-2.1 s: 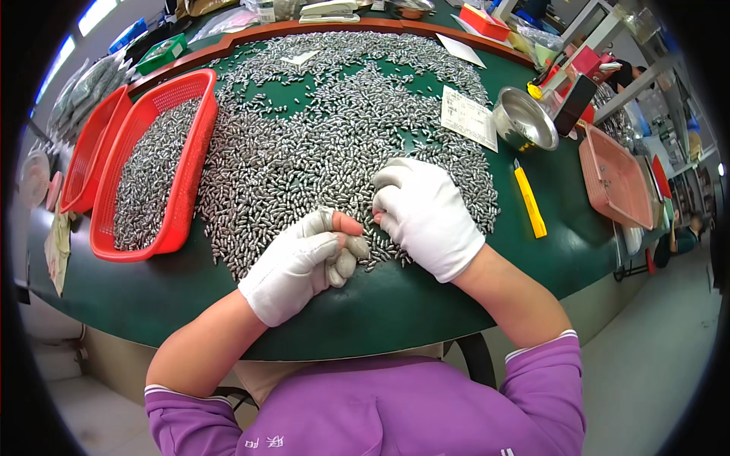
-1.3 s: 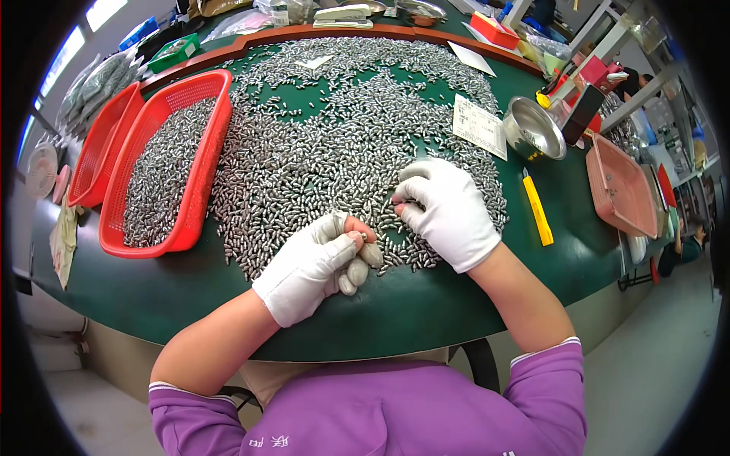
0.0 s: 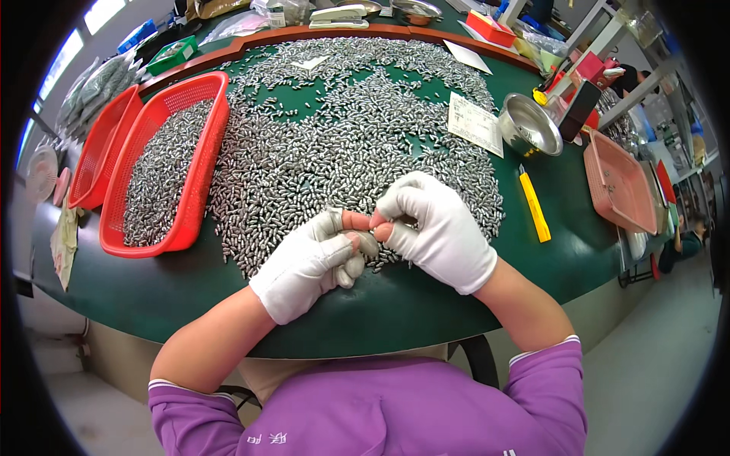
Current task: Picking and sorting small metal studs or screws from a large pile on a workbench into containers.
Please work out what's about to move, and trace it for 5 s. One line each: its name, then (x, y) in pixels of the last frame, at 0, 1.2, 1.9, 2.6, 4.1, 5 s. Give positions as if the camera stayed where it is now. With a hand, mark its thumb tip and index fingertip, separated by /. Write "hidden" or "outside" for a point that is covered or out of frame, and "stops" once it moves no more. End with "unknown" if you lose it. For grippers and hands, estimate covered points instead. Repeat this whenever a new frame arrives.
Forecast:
right hand: (379, 235)/(383, 223) (374, 240)/(380, 226) (391, 217)/(397, 208) (366, 242)/(372, 226) (373, 245)/(375, 231) (387, 225)/(391, 214)

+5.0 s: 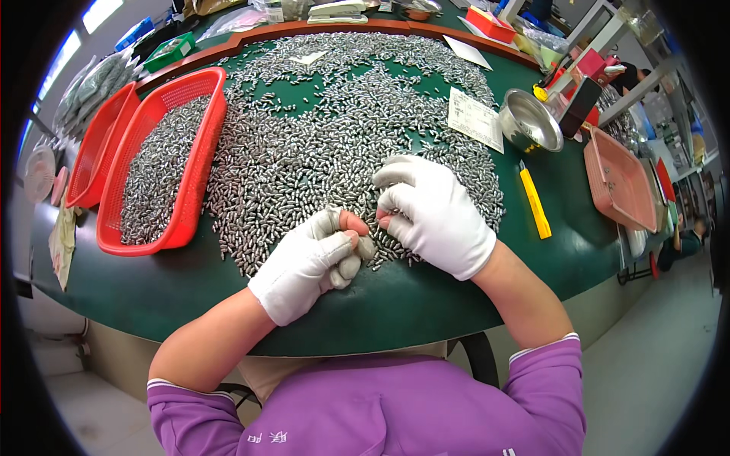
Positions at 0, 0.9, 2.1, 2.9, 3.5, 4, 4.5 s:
left hand: (353, 235)/(362, 227) (350, 227)/(365, 234) (356, 231)/(362, 232) (353, 230)/(356, 229) (153, 126)/(152, 115) (342, 279)/(341, 265) (357, 295)/(354, 292)
right hand: (388, 222)/(392, 210) (394, 221)/(392, 211) (388, 206)/(390, 195) (366, 238)/(366, 223) (389, 194)/(397, 191) (366, 281)/(373, 270) (409, 259)/(415, 230)

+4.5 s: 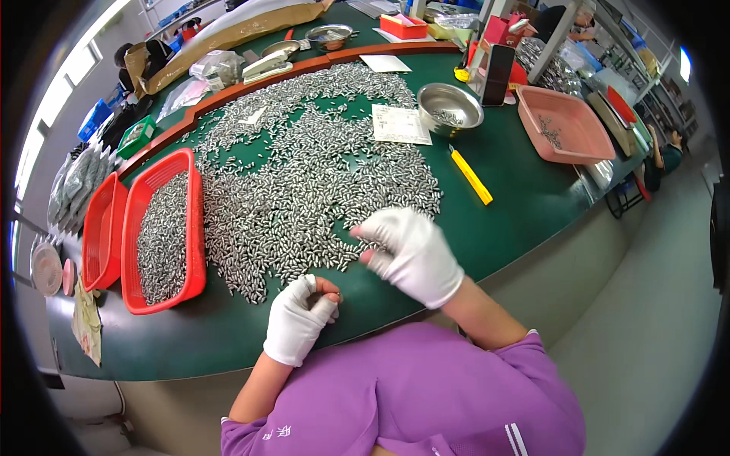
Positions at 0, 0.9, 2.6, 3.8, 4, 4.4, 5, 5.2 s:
yellow utility knife: (470, 176) (462, 271) (377, 306) (479, 183) stops
left hand: (338, 296)/(335, 294) (332, 298)/(329, 295) (343, 305)/(335, 302) (298, 242)/(306, 240) (295, 241)/(303, 235) (304, 251)/(314, 241) (313, 250)/(320, 252) (312, 248)/(322, 251)
right hand: (366, 257)/(361, 235) (461, 291)/(465, 254) (407, 327)/(379, 306) (344, 215)/(350, 213) (339, 209)/(340, 204) (328, 227)/(324, 225) (344, 215)/(335, 204) (355, 212)/(356, 205)

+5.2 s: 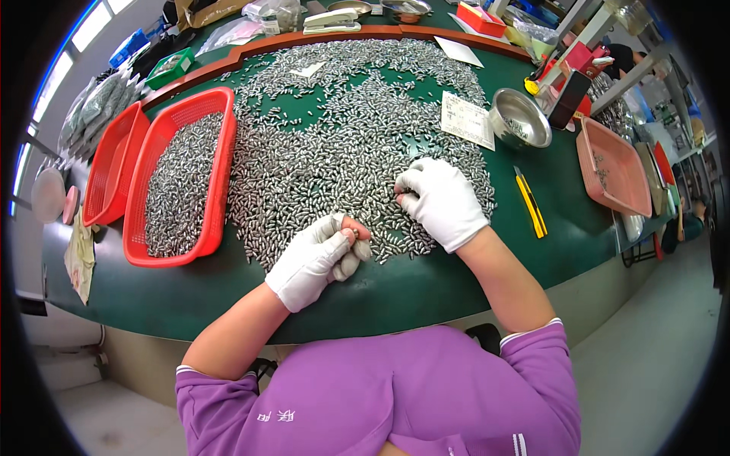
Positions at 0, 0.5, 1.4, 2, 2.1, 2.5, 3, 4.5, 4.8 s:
left hand: (353, 230)/(362, 235) (353, 231)/(356, 230) (348, 235)/(344, 228) (356, 231)/(363, 224) (359, 232)/(363, 227) (355, 228)/(359, 232) (352, 233)/(351, 226) (358, 236)/(363, 235) (358, 236)/(357, 233)
right hand: (401, 198)/(403, 191) (398, 205)/(402, 198) (389, 200)/(394, 194) (370, 231)/(367, 217) (368, 235)/(364, 222) (406, 195)/(408, 187) (404, 206)/(406, 198) (392, 197)/(395, 191) (396, 199)/(397, 188)

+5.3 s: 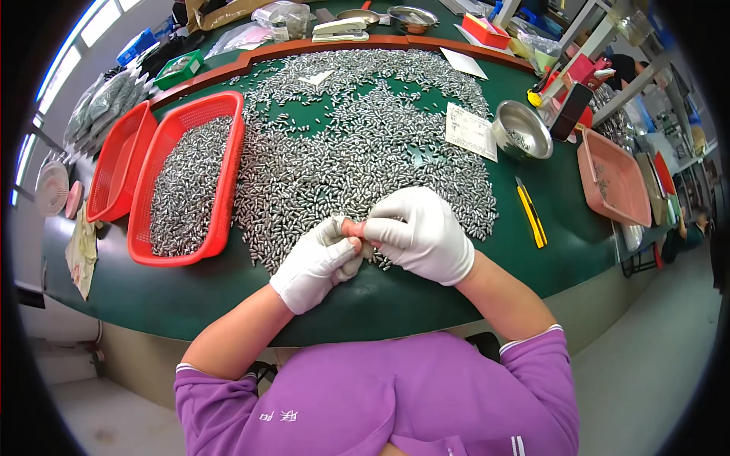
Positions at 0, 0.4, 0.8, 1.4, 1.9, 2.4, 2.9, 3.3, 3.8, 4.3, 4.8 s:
yellow utility knife: (532, 213) (532, 213) (531, 220) (530, 230) (443, 315) (438, 311) (423, 316) stops
left hand: (357, 239)/(357, 236) (340, 218)/(344, 220) (173, 177)/(175, 175) (354, 287)/(349, 288) (380, 304)/(384, 299) (388, 308)/(393, 309) stops
right hand: (374, 239)/(363, 229) (386, 211)/(377, 205) (516, 172)/(522, 160) (520, 249)/(529, 228) (455, 337)/(449, 305) (452, 337)/(444, 304) (445, 342)/(430, 314) (446, 343)/(432, 313) (445, 341)/(431, 312) (446, 339)/(427, 314) (443, 344)/(428, 314)

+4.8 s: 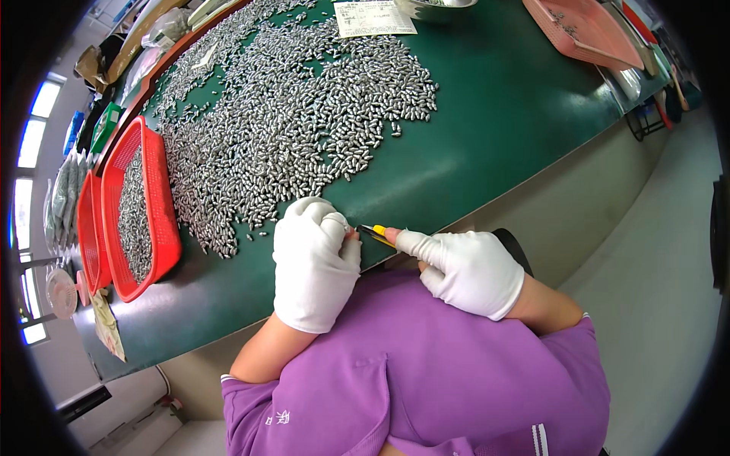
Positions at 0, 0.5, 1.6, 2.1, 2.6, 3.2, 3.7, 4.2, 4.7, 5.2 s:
yellow utility knife: (382, 236) (381, 232) (485, 80) stops
left hand: (345, 239)/(339, 235) (347, 237)/(342, 233) (342, 237)/(335, 236) (330, 239)/(323, 240) (228, 216)/(223, 214) (234, 178)/(236, 167) (248, 186)/(266, 179) (238, 181)/(257, 177) (239, 187)/(259, 181) (236, 187)/(254, 181)
right hand: (429, 263)/(392, 232) (430, 255)/(390, 228) (610, 404)/(609, 412) outside (504, 46)/(506, 42) (311, 123)/(313, 118) (311, 129)/(315, 122) (298, 148)/(297, 141) (297, 153)/(296, 146) (299, 156)/(293, 148)

